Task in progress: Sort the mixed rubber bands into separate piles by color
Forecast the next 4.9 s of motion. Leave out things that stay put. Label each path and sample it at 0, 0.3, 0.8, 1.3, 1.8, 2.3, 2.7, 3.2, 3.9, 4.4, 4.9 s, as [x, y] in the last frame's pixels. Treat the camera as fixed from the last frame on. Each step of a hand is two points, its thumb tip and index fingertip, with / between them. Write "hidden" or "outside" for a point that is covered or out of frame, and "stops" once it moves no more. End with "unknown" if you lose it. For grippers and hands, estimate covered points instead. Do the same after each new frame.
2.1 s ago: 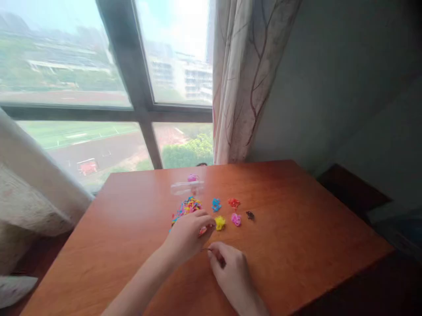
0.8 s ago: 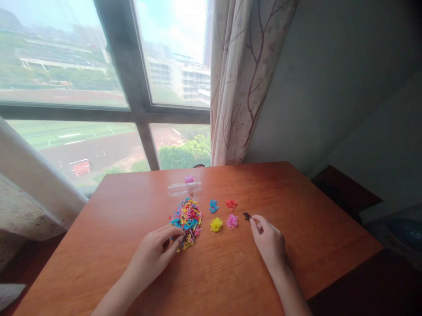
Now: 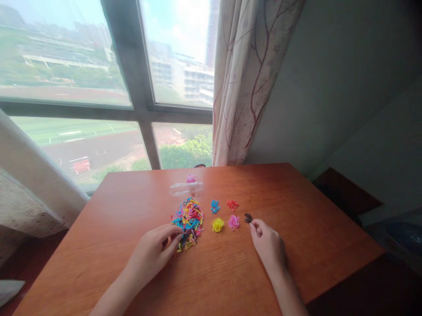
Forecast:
blue rubber band: hidden hidden hidden hidden [189, 231] [199, 219] [214, 204] hidden hidden hidden hidden
yellow rubber band: hidden hidden hidden [190, 244] [194, 243] [197, 247] [197, 247] [220, 227] [221, 231] [220, 230] [219, 243]
left hand: [180, 236]/[183, 240] [173, 242]/[173, 249] [166, 253]/[170, 258] [173, 241]/[176, 246] [183, 244]/[185, 248] [195, 225]/[198, 227] [208, 206]/[210, 207] [184, 222]/[176, 232] [172, 229]/[169, 237] [172, 230]/[170, 237] [172, 232]/[172, 238]
right hand: [254, 225]/[252, 226] [238, 232]/[235, 235] [201, 253]/[198, 259] [201, 253]/[198, 257] [199, 250]/[195, 239] [205, 248]/[199, 250] [204, 248]/[199, 250] [224, 231]/[219, 234] [227, 233]/[222, 237] [226, 233]/[223, 237] [228, 239]/[224, 239]

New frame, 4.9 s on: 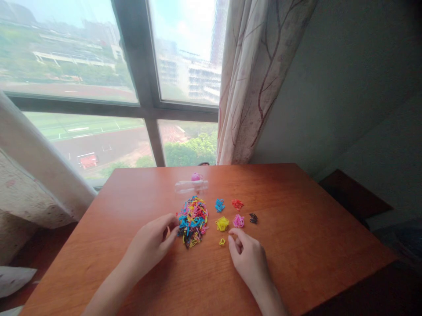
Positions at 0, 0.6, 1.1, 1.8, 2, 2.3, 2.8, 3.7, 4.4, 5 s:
yellow rubber band: [222, 241] [223, 234] [221, 234] [220, 231] [221, 230] hidden hidden hidden hidden hidden
dark brown rubber band: hidden hidden hidden hidden hidden hidden hidden [192, 240] [193, 243] [254, 218]
left hand: [177, 228]/[177, 235] [177, 230]/[179, 234] [177, 231]/[180, 234] [177, 231]/[180, 235] [177, 232]/[180, 236] [176, 241]/[179, 246] [182, 247]/[180, 250] [176, 241]/[178, 245] [184, 247]/[189, 250] [188, 244]/[186, 251]
right hand: [232, 238]/[228, 237] [227, 236]/[224, 238] [228, 236]/[224, 239] [226, 234]/[223, 239] [225, 234]/[223, 239] [208, 248]/[205, 253] [197, 249]/[193, 246] [200, 247]/[194, 249] [199, 247]/[195, 245] [256, 220]/[255, 222]

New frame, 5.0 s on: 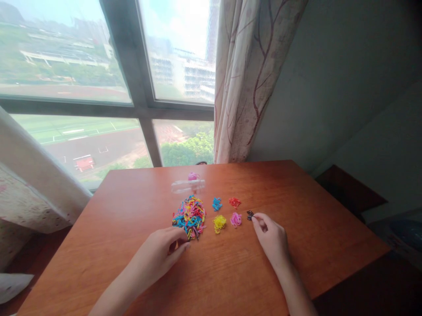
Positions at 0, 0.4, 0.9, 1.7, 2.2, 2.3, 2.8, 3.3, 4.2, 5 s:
dark brown rubber band: hidden hidden hidden [189, 241] [194, 247] [195, 247] [243, 220] [248, 215] hidden hidden
left hand: [185, 244]/[184, 251] [184, 244]/[184, 251] [185, 244]/[184, 251] [185, 244]/[185, 250] [187, 249]/[190, 254] [188, 249]/[191, 256] [188, 246]/[191, 254] [185, 244]/[189, 250] [178, 248]/[180, 254] [185, 253]/[184, 254]
right hand: [254, 218]/[252, 219] [252, 216]/[251, 220] [253, 219]/[251, 219] [250, 220]/[243, 220] [204, 252]/[200, 243] [200, 253]/[195, 250] [244, 223]/[240, 225] [253, 218]/[249, 217] [206, 240]/[201, 244] [193, 236]/[190, 237]

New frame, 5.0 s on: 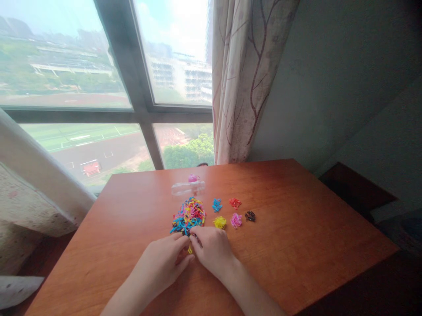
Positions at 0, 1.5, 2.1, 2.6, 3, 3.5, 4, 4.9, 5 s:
yellow rubber band: [190, 249] [208, 252] [217, 239] [219, 231] [220, 231] hidden hidden hidden hidden
red rubber band: hidden [205, 248] [205, 248] [196, 252] [194, 254] [195, 254] [201, 236] hidden hidden
left hand: [186, 255]/[185, 256] [209, 226]/[213, 225] [201, 250]/[202, 256] [190, 251]/[190, 260] [188, 252]/[188, 260] [187, 252]/[188, 261] [194, 241]/[197, 246] [223, 197]/[221, 189] [207, 198]/[209, 196]
right hand: [194, 238]/[191, 239] [218, 253]/[212, 256] [224, 243]/[220, 243] [222, 233]/[220, 232] [224, 236]/[221, 234] [222, 239]/[214, 239] [219, 245]/[215, 248] [220, 248]/[214, 247] [222, 248]/[215, 249]

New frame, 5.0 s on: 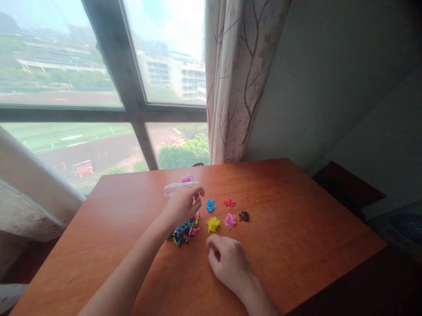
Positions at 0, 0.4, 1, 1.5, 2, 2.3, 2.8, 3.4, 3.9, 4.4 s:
blue rubber band: hidden hidden [178, 228] [179, 231] [179, 231] [179, 232] [185, 227] [212, 206] [211, 205] hidden
left hand: [200, 199]/[202, 197] [163, 224]/[166, 226] [167, 238]/[172, 241] [170, 235]/[174, 238] [183, 238]/[185, 236] [185, 236]/[185, 239] [180, 232]/[176, 238] [176, 232]/[174, 238] [178, 234]/[177, 239] [180, 234]/[179, 238]
right hand: [215, 250]/[208, 251] [209, 247]/[202, 245] [185, 233]/[184, 233] [186, 232]/[183, 234] [184, 231]/[182, 235] [185, 232]/[180, 235] [191, 226]/[187, 229] [215, 206]/[214, 209] [216, 204]/[213, 204] [206, 226]/[200, 227]

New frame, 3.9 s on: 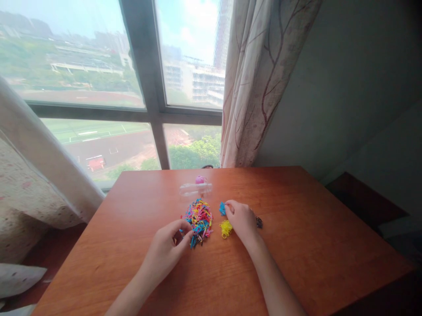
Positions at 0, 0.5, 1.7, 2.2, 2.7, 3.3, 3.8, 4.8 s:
dark brown rubber band: hidden hidden hidden [203, 240] [199, 240] [206, 241] [260, 223] hidden
left hand: [194, 233]/[192, 238] [196, 233]/[194, 237] [211, 207]/[215, 203] [185, 229]/[189, 230] [186, 231]/[189, 233] [185, 230]/[189, 232] [185, 231]/[189, 234] [187, 234]/[191, 235]
right hand: [228, 207]/[225, 207] [219, 228]/[213, 228] [210, 249]/[202, 251] [209, 246]/[202, 245] [204, 245]/[199, 244] [211, 243]/[208, 245] [265, 222]/[265, 225] [231, 236]/[226, 238]

